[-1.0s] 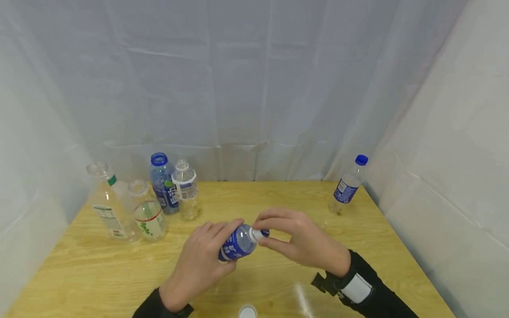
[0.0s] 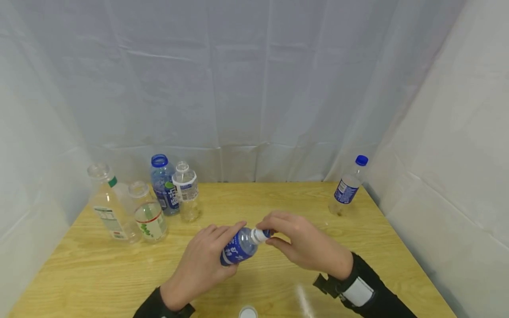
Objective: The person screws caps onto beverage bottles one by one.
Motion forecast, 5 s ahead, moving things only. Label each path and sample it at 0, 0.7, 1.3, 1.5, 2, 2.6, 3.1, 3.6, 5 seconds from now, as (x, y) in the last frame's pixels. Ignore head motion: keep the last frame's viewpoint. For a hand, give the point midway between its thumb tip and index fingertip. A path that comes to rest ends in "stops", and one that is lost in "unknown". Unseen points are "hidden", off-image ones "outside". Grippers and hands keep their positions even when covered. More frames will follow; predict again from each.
clear bottle with blue Pocari Sweat label: (235, 249) (235, 250) (236, 251) (236, 252) (235, 254) (235, 257) (236, 255) (238, 257) (237, 262)
white bottle cap with blue top: (263, 234) (264, 237) (265, 235) (265, 236) (264, 240) (266, 246) (267, 241) (269, 243) (269, 246)
left hand: (236, 242) (236, 243) (238, 244) (238, 244) (238, 246) (241, 249) (240, 248) (242, 249) (243, 256)
right hand: (254, 235) (253, 237) (256, 234) (255, 235) (255, 241) (256, 246) (257, 240) (259, 242) (261, 246)

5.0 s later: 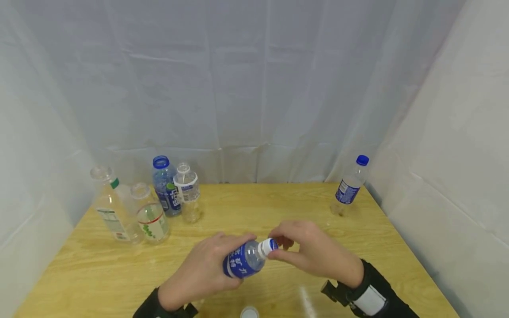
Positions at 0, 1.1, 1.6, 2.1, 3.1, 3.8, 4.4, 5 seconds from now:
clear bottle with blue Pocari Sweat label: (238, 262) (240, 263) (240, 268) stops
white bottle cap with blue top: (270, 246) (271, 245) (272, 253) (272, 255) (272, 255) (272, 250) (272, 259) (272, 253)
left hand: (243, 256) (246, 256) (247, 262) (246, 260) (247, 263) (245, 262) (248, 267) (247, 263)
right hand: (261, 246) (262, 246) (263, 254) (262, 255) (261, 253) (262, 250) (263, 260) (263, 255)

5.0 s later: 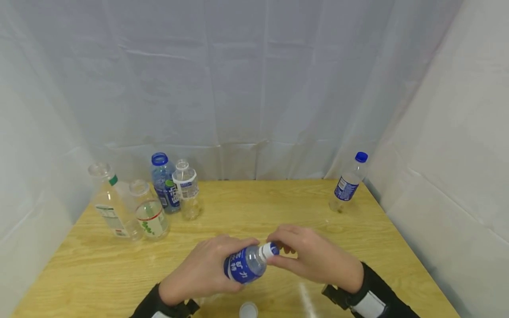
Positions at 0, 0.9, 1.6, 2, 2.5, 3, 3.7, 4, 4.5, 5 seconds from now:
clear bottle with blue Pocari Sweat label: (239, 267) (241, 261) (243, 261) (244, 261) (245, 262) (247, 262) (246, 262) (248, 258) (267, 237) (308, 212)
white bottle cap with blue top: (270, 250) (272, 248) (273, 249) (275, 251) (275, 249) (277, 248) (277, 249) (276, 244) (293, 216) (326, 189)
left hand: (246, 260) (246, 255) (247, 255) (248, 255) (248, 255) (250, 254) (251, 255) (252, 252) (254, 240) (241, 241)
right hand: (261, 252) (264, 249) (263, 250) (265, 250) (265, 249) (266, 247) (265, 250) (264, 243) (281, 217) (312, 189)

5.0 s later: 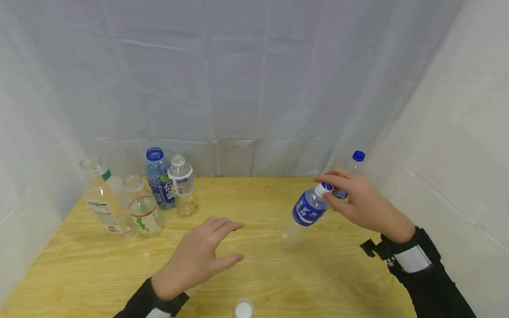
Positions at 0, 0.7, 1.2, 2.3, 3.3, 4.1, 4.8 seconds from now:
clear bottle with blue Pocari Sweat label: (306, 212) (345, 195) stops
white bottle cap with blue top: (324, 189) (358, 173) (360, 175) hidden (360, 176) stops
left hand: (238, 239) (230, 236) (228, 237) (227, 236) (220, 226) (187, 174) (177, 171)
right hand: (310, 188) (344, 171) (346, 174) (319, 179) (266, 238) (263, 254) (265, 258)

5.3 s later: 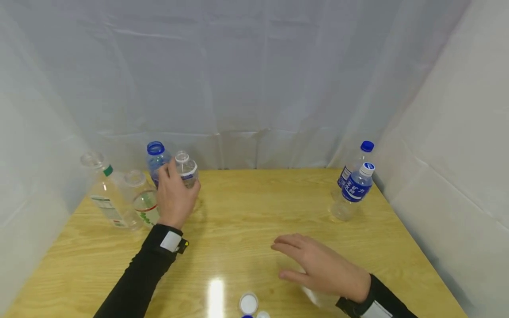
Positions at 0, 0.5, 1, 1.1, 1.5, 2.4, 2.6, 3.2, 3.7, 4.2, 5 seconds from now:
clear water bottle with white and purple label: (188, 179) (193, 178) (202, 186) (204, 191) (208, 209) (216, 235) (217, 235) (217, 236) (216, 236) (218, 237) (229, 244)
small white bottle cap: (263, 314) (263, 314) (263, 314) (263, 314) (263, 314) (263, 314) (263, 314) (263, 314) (265, 316) (265, 312) (279, 246)
left hand: (181, 168) (187, 168) (200, 174) (203, 180) (208, 198) (216, 225) (217, 225) (216, 225) (215, 226) (218, 227) (229, 236)
right hand: (268, 255) (269, 259) (267, 263) (267, 263) (267, 267) (258, 296) (252, 309) (248, 317) outside (249, 317) (268, 247)

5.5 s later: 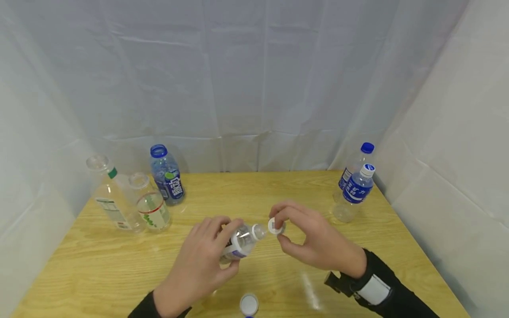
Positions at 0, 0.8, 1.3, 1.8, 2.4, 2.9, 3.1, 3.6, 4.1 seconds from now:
small white bottle cap: (276, 226) (265, 232) (265, 233) (267, 235) (266, 239) stops
right hand: (271, 231) (255, 232) (255, 234) (257, 234) (259, 239) (258, 242) (260, 243) (254, 239) (256, 244)

